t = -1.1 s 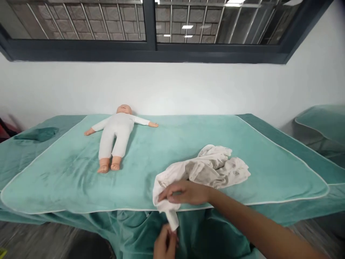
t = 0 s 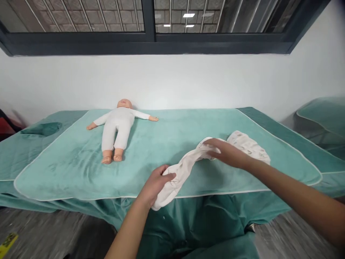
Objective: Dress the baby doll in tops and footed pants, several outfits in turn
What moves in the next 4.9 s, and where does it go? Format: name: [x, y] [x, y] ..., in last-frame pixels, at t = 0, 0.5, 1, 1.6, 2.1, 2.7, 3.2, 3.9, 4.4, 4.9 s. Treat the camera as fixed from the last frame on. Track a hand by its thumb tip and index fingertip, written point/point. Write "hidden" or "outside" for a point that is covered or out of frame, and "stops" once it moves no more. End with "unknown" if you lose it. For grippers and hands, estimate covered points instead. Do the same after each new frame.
white printed baby top: [183, 169] [173, 156] [176, 139] [175, 159] [175, 151] [174, 146] [172, 148] [172, 148] [175, 147] [176, 146]
left hand: [177, 173]/[174, 172] [156, 143]/[155, 140] [116, 138]/[115, 137] [155, 151]/[158, 138] [159, 141]/[159, 132] [160, 133]/[157, 127] [164, 134]/[158, 129] [160, 156]/[163, 152] [163, 156]/[161, 163] [162, 154]/[160, 161]
right hand: [209, 151]/[204, 144] [194, 130]/[188, 130] [221, 125]/[210, 121] [190, 143]/[183, 141] [187, 138]/[186, 133] [182, 134]/[182, 126] [174, 133]/[181, 128] [166, 140]/[165, 135] [203, 138]/[203, 133] [219, 122]/[219, 123]

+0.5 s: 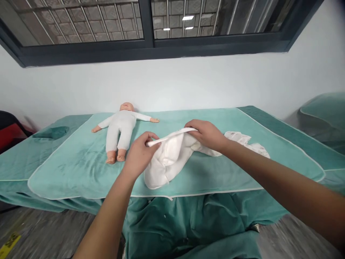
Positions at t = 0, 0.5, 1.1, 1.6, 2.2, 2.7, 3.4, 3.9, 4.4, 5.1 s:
white printed baby top: [172, 155] [174, 139] [175, 159] [176, 151] [174, 146] [173, 149] [173, 149] [175, 147] [176, 146] [172, 145]
left hand: [156, 143]/[155, 140] [118, 139]/[117, 137] [156, 151]/[158, 139] [159, 142]/[159, 133] [161, 133]/[158, 128] [165, 135]/[159, 130] [161, 155]/[164, 152] [164, 156]/[162, 163] [162, 154]/[162, 161] [162, 153]/[161, 160]
right hand: [192, 130]/[186, 130] [217, 124]/[207, 121] [189, 143]/[183, 141] [187, 138]/[186, 133] [182, 134]/[182, 127] [174, 133]/[181, 128] [167, 140]/[166, 136] [203, 138]/[203, 133] [218, 122]/[219, 123] [207, 129]/[206, 125]

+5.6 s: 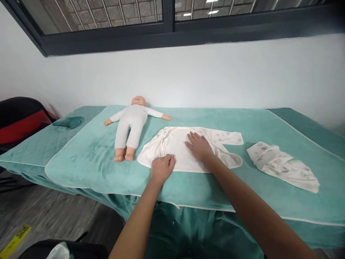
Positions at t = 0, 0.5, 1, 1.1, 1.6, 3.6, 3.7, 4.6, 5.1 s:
baby doll with white cloth body: [134, 117] [134, 117] [134, 117] [134, 117] [134, 117] [134, 119] [130, 118] [173, 133] [195, 143]
right hand: [188, 142]/[189, 135] [192, 154]/[192, 145] [206, 172]/[205, 158] [208, 174]/[207, 160] [215, 184]/[210, 171] [134, 108]/[141, 110] [134, 105]/[140, 109] [173, 109]/[177, 115] [196, 123]/[199, 127]

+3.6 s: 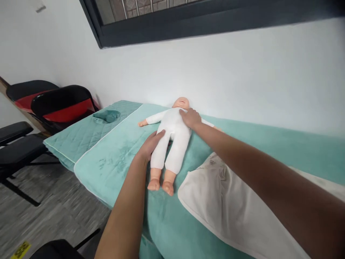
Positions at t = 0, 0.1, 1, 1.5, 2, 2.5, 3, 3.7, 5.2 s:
baby doll with white cloth body: [176, 124] [175, 123] [336, 215] outside outside outside outside hidden hidden
white printed baby top: [243, 209] [243, 209] [243, 209] [243, 209] [243, 209] [220, 193] [224, 186] [230, 176] [258, 191]
right hand: [178, 110]/[185, 112] [179, 106]/[183, 111] [276, 131]/[265, 137] [315, 165]/[304, 168] [235, 178]/[227, 164] [254, 173]/[241, 160] [244, 168]/[243, 163] outside/[337, 182] [341, 202]/[308, 193]

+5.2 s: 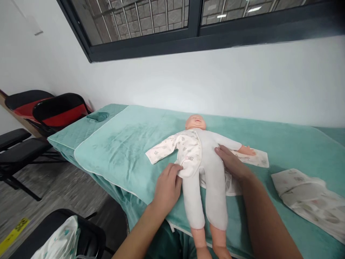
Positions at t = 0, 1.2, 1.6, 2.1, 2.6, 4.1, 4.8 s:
baby doll with white cloth body: [202, 150] [188, 145] [184, 141] [180, 138] [187, 143] [186, 149] [186, 149]
white printed baby top: [189, 153] [216, 172] [210, 168] [212, 165] [216, 163] [188, 151] [185, 152]
left hand: [178, 177]/[184, 172] [224, 148]/[227, 145] [208, 130]/[215, 126] [203, 137]/[207, 134] [224, 144]/[225, 140] [153, 148]/[155, 145] [151, 147]/[151, 141]
right hand: [213, 147]/[210, 149] [249, 143]/[244, 157] [215, 159]/[216, 151] [237, 144]/[237, 149] [232, 154]/[226, 140] [206, 162]/[207, 162] [198, 163]/[205, 174]

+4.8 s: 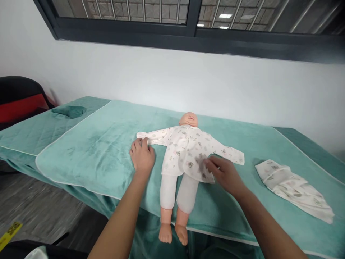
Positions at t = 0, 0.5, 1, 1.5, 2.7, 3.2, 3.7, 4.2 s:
baby doll with white cloth body: [185, 148] [185, 148] [185, 148] [185, 148] [197, 130] stops
white printed baby top: [188, 151] [187, 150] [187, 150] [187, 150] [199, 129] stops
white printed baby pants: [294, 189] [294, 189] [294, 189] [294, 189] [294, 189] [294, 189] [281, 175] [219, 168]
left hand: [149, 148]/[148, 141] [150, 147]/[150, 144] [159, 149]/[162, 145] [156, 148]/[158, 147] unknown
right hand: [205, 161]/[211, 170] [225, 158]/[223, 156] [207, 155]/[206, 162] [206, 159]/[204, 164] [213, 134]/[207, 132] [214, 151]/[209, 149] [274, 179]/[283, 174] [232, 169]/[220, 156]

